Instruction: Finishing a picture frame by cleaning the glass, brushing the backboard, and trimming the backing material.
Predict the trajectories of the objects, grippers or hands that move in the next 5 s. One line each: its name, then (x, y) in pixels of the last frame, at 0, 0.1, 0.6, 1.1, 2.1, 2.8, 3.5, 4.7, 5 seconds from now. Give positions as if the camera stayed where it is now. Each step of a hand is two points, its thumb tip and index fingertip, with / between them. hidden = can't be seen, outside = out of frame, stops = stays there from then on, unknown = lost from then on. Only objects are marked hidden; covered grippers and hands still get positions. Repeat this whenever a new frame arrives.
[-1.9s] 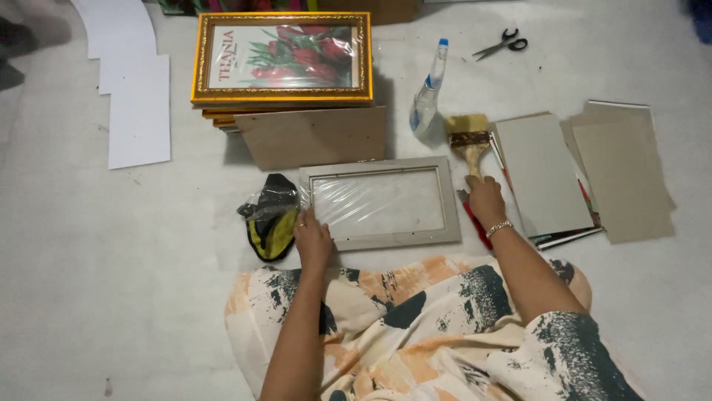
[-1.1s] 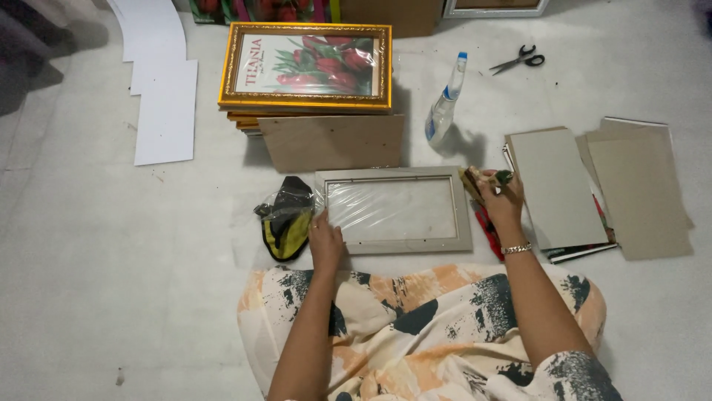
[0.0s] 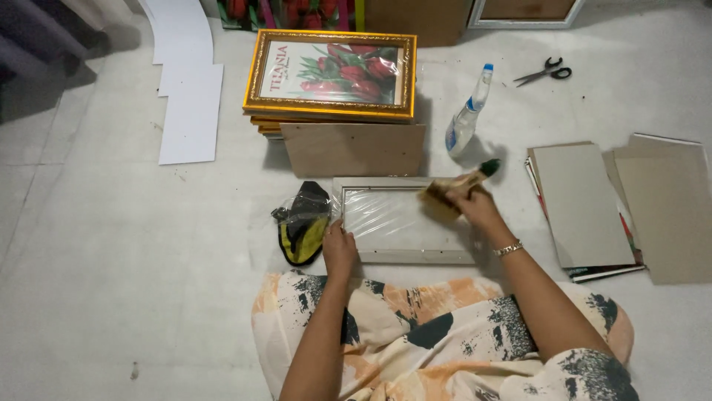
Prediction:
wide paintbrush with green-tipped wooden handle: (454, 192) (432, 222) (448, 176) (443, 168) (390, 205) (380, 169) (369, 163) (353, 156) (374, 185)
left hand: (351, 235)/(342, 221) (350, 235)/(342, 221) (351, 234)/(341, 219) (350, 232)/(341, 219) (341, 229)/(340, 218) (336, 226)/(335, 217) (337, 233)/(334, 222) stops
right hand: (440, 194)/(452, 197) (426, 229)/(431, 230) (433, 180)/(445, 179) (433, 170)/(441, 164) (381, 208)/(393, 209) (370, 177)/(380, 174) (367, 173)/(373, 165) (346, 161)/(354, 162) (384, 193)/(381, 177)

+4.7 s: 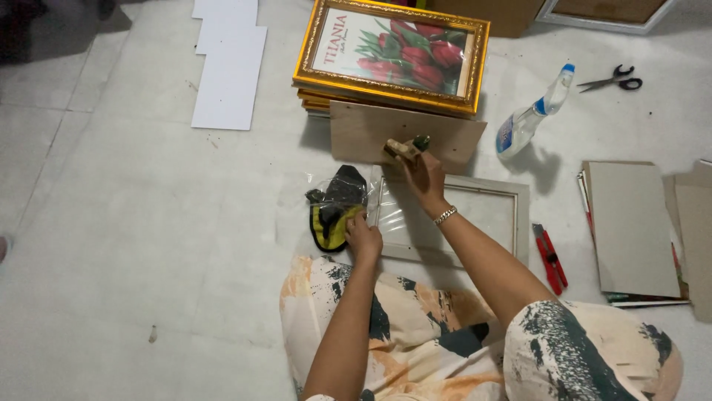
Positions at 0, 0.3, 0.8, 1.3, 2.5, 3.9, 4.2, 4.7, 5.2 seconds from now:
wide paintbrush with green-tipped wooden handle: (404, 150) (421, 183) (509, 182) (481, 189) (532, 238) (405, 164) (400, 210) (390, 170) (477, 195)
left hand: (373, 232)/(368, 217) (373, 232)/(368, 215) (374, 233)/(369, 215) (372, 232)/(366, 215) (373, 229)/(371, 213) (358, 224)/(359, 212) (358, 222)/(359, 209) (363, 221)/(365, 210) (366, 226)/(368, 215)
right hand: (397, 155)/(404, 156) (430, 193)/(429, 176) (517, 200)/(517, 181) (491, 202)/(498, 194) (534, 245)/(539, 232) (396, 174)/(412, 174) (389, 216)/(402, 211) (383, 178)/(394, 174) (491, 200)/(487, 189)

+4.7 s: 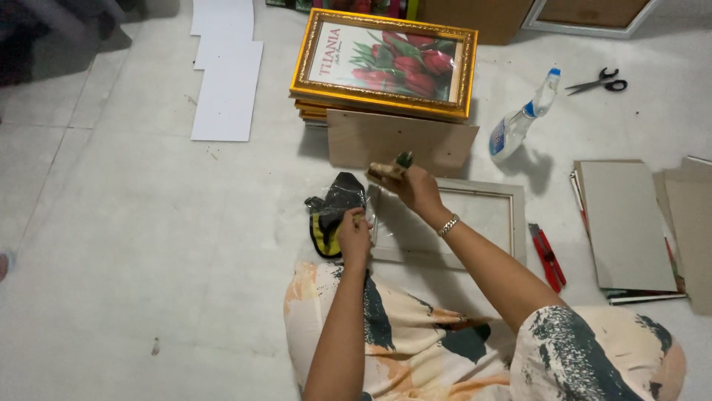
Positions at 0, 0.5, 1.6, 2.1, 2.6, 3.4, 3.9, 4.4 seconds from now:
wide paintbrush with green-tipped wooden handle: (388, 172) (474, 192) (416, 187) (518, 195) (400, 205) (408, 163) (472, 186) (509, 190)
right hand: (382, 179)/(392, 175) (487, 197)/(483, 186) (420, 196)/(422, 182) (528, 206)/(531, 199) (403, 215)/(410, 208) (417, 170)/(413, 155) (469, 189)/(481, 194) (502, 203)/(513, 199)

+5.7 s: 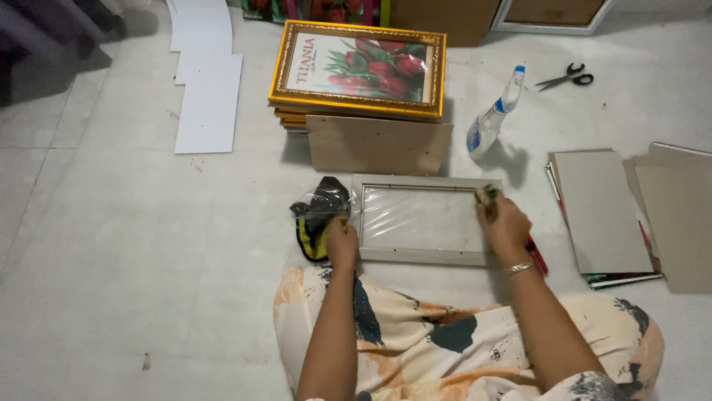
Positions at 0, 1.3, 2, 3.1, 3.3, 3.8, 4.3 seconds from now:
wide paintbrush with green-tipped wooden handle: (486, 200) (510, 225) (374, 222) (387, 217) (383, 183) (410, 183) (499, 184)
right hand: (480, 208)/(494, 201) (513, 233)/(530, 237) (371, 226)/(377, 221) (386, 223)/(395, 217) (386, 188)/(392, 182) (421, 190)/(422, 184) (516, 188)/(511, 186)

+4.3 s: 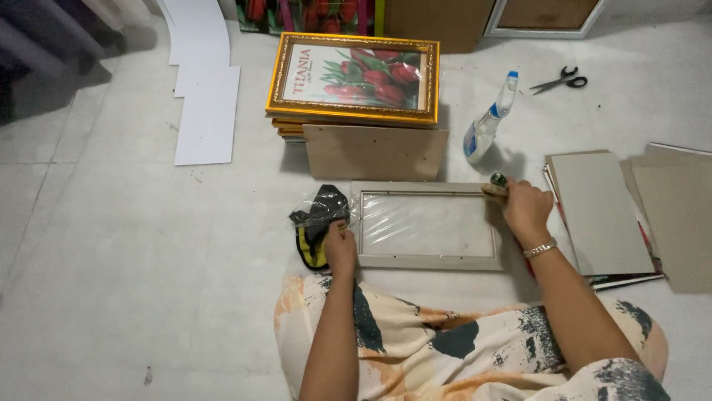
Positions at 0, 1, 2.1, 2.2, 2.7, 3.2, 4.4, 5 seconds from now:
wide paintbrush with green-tipped wooden handle: (495, 189) (431, 191) (380, 178) (386, 210) (384, 173) (382, 187) (388, 199) (487, 219)
right hand: (513, 193)/(508, 190) (436, 197)/(440, 193) (376, 186)/(393, 190) (378, 214)/(398, 215) (381, 181)/(395, 182) (380, 190)/(396, 191) (387, 205)/(394, 205) (484, 220)/(492, 237)

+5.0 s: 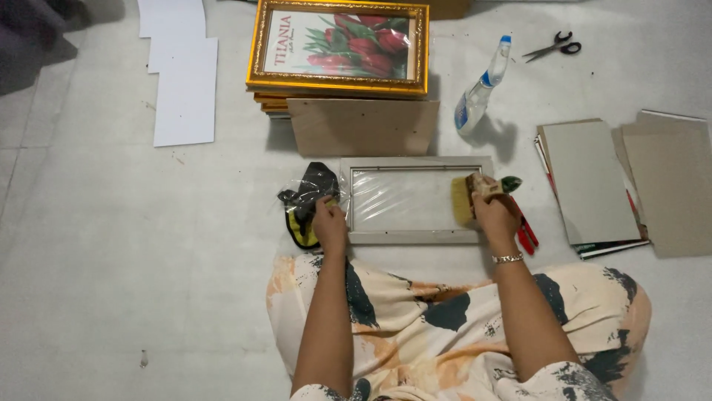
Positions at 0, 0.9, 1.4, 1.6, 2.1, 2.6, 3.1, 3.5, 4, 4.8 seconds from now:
wide paintbrush with green-tipped wooden handle: (479, 193) (491, 189) (479, 214) (505, 170) (492, 153) (466, 154) (426, 153) (405, 164) (381, 171) (366, 175)
right hand: (476, 194)/(484, 211) (483, 202)/(496, 207) (476, 221)/(488, 213) (500, 177)/(517, 184) (483, 162)/(498, 153) (457, 160)/(469, 152) (432, 163)/(433, 154) (405, 165)/(410, 159) (380, 177)/(392, 177) (361, 183)/(374, 179)

